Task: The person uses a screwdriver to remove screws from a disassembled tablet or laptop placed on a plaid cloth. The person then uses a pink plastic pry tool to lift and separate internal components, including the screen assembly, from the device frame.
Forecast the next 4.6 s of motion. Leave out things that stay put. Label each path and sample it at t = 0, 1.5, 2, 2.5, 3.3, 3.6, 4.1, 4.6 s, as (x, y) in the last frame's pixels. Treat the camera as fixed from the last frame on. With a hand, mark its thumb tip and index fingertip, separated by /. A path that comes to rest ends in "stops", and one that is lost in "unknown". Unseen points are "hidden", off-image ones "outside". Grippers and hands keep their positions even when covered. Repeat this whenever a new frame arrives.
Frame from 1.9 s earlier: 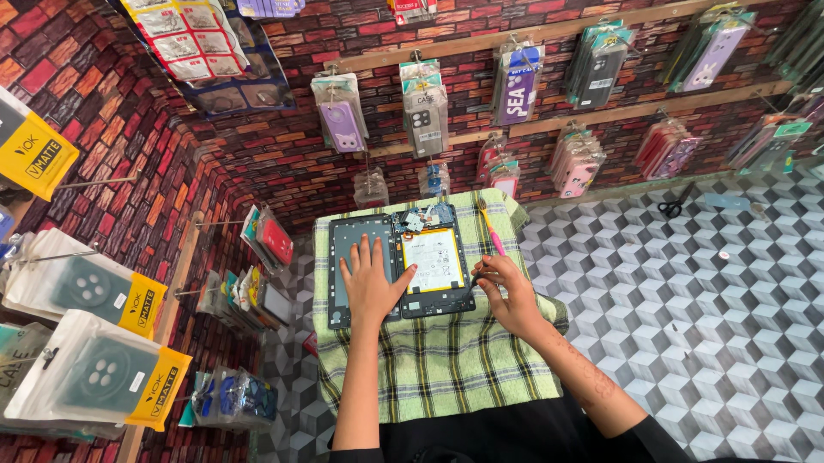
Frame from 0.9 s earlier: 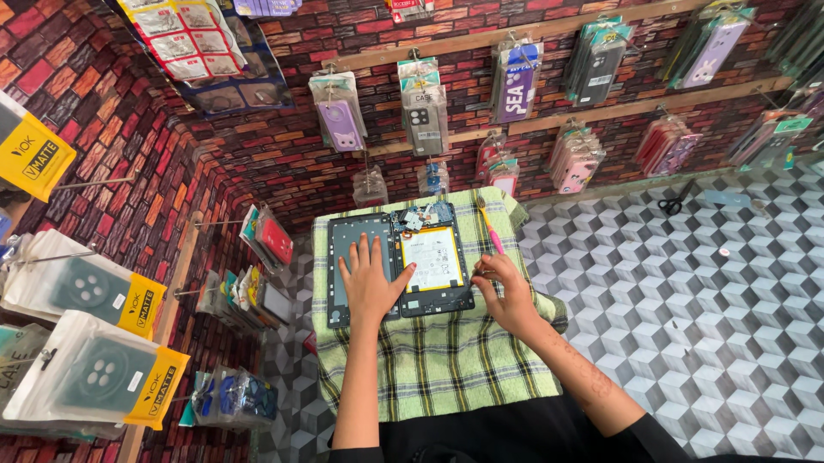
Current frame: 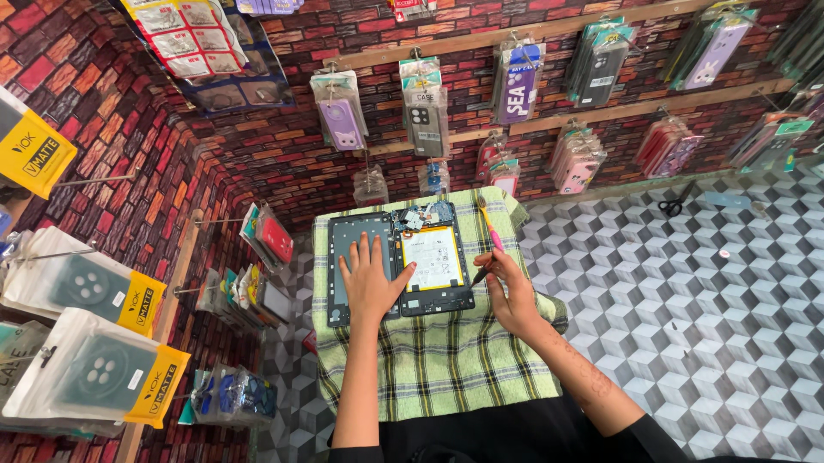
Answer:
black and orange precision screwdriver: (484, 269) (492, 262) (493, 265) (497, 262) (505, 257) stops
right hand: (487, 278)/(494, 248) (490, 269)/(513, 236) (497, 265)/(521, 234) (497, 269)/(519, 236) (506, 264)/(528, 231) stops

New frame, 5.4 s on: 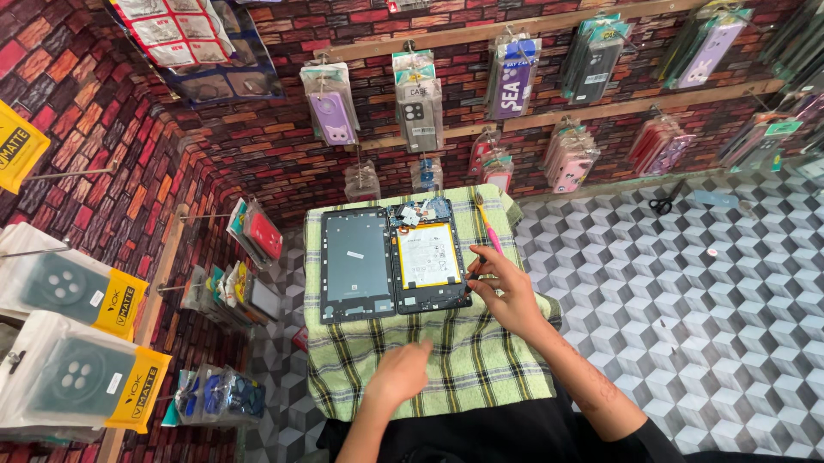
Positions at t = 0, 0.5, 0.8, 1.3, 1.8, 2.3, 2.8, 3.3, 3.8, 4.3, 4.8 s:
black and orange precision screwdriver: (475, 270) (473, 269) (473, 270) (471, 271) (471, 272) (473, 272) (468, 274) (464, 279) (467, 277) (467, 278) (460, 285)
left hand: (412, 368)/(423, 349) (387, 264)/(384, 263) (381, 255)/(380, 253) (380, 252)/(381, 249) (423, 294)/(378, 238) (422, 292)/(377, 240) stops
right hand: (472, 284)/(473, 247) (471, 285)/(470, 251) (469, 286)/(468, 251) (471, 285)/(469, 251) (470, 286)/(470, 251) (472, 283)/(486, 248) (467, 288)/(476, 258) (469, 291)/(473, 263) (471, 290)/(476, 261) (469, 290)/(474, 261) (465, 298)/(459, 279)

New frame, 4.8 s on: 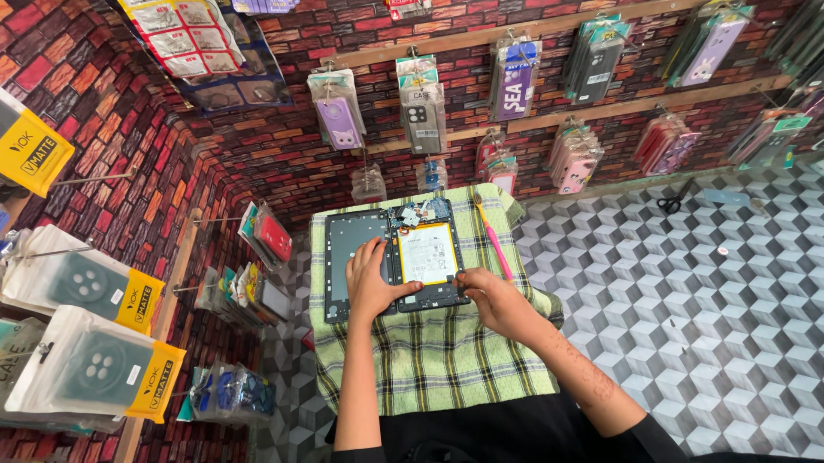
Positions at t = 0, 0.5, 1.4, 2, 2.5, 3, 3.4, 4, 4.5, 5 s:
left hand: (424, 290)/(384, 245) (424, 290)/(384, 245) (423, 290)/(383, 245) (424, 290)/(384, 245) (423, 290)/(383, 245) (421, 286)/(383, 245) (406, 267)/(383, 244) (401, 264)/(383, 244) (412, 275)/(383, 244) (417, 307)/(385, 242)
right hand: (465, 294)/(459, 276) (473, 286)/(473, 271) (460, 293)/(469, 272) (473, 283)/(476, 264) stops

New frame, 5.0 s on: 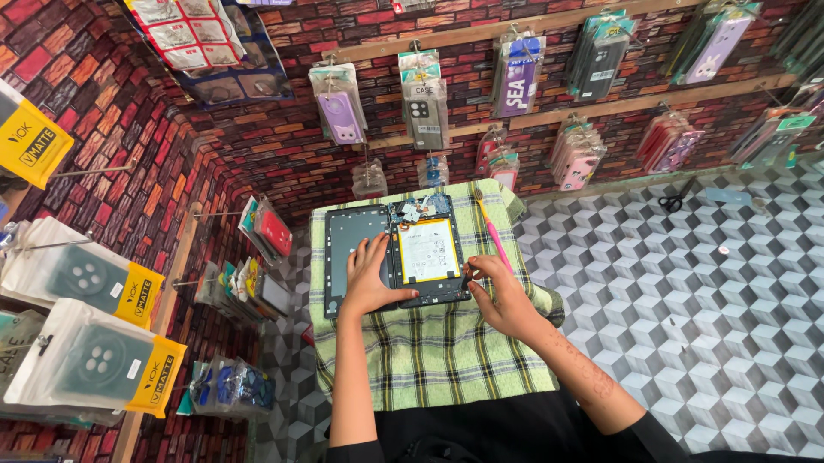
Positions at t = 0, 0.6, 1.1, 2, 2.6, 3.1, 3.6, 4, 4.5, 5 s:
left hand: (417, 303)/(386, 238) (414, 281)/(384, 237) (392, 262)/(387, 260) (373, 250)/(378, 245) (377, 254)/(378, 247) (362, 270)/(362, 236) (352, 247)/(359, 239) (388, 265)/(376, 248) (393, 269)/(382, 247) (383, 264)/(375, 240)

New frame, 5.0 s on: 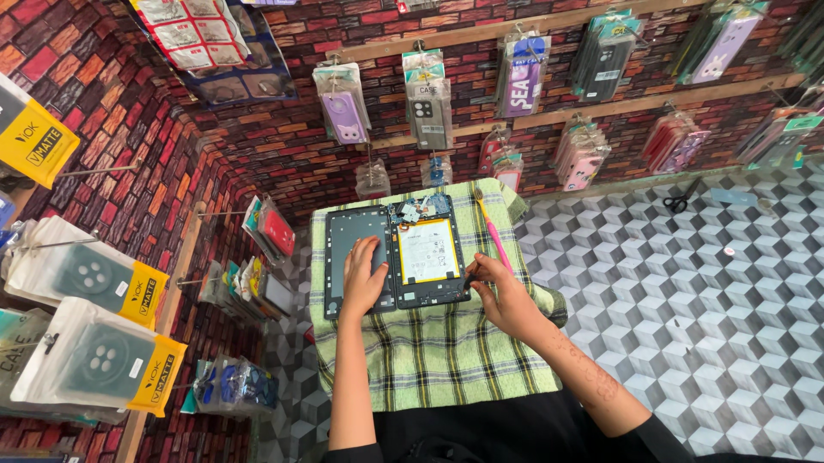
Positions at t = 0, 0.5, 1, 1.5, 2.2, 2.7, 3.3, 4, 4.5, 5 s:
left hand: (385, 265)/(377, 241) (378, 262)/(377, 240) (382, 261)/(387, 240) stops
right hand: (475, 286)/(477, 256) (476, 284)/(478, 256) (478, 285)/(474, 255) (477, 285)/(474, 255) (471, 291)/(473, 262) (474, 292)/(479, 264) (470, 287)/(474, 264) (472, 298)/(474, 274) (475, 293)/(478, 271) (484, 285)/(490, 261)

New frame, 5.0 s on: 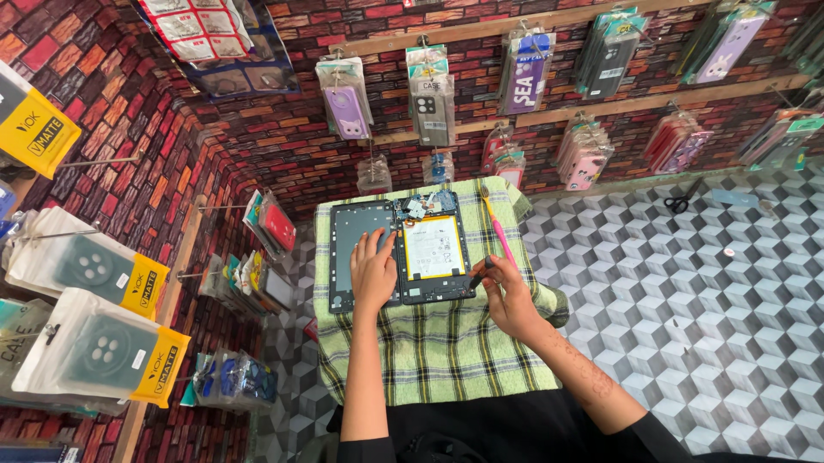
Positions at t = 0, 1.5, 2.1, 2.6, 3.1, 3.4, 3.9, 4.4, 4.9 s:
black and orange precision screwdriver: (480, 275) (423, 256) (422, 255) (429, 253) (428, 252) (428, 252) (434, 251) (449, 254) (467, 273)
right hand: (486, 282)/(492, 257) (420, 259)/(432, 256) (420, 258)/(432, 255) (430, 255)/(441, 249) (429, 254)/(442, 249) (430, 253)/(442, 249) (437, 251)/(451, 245) (457, 249)/(472, 228) (468, 271)/(478, 251)

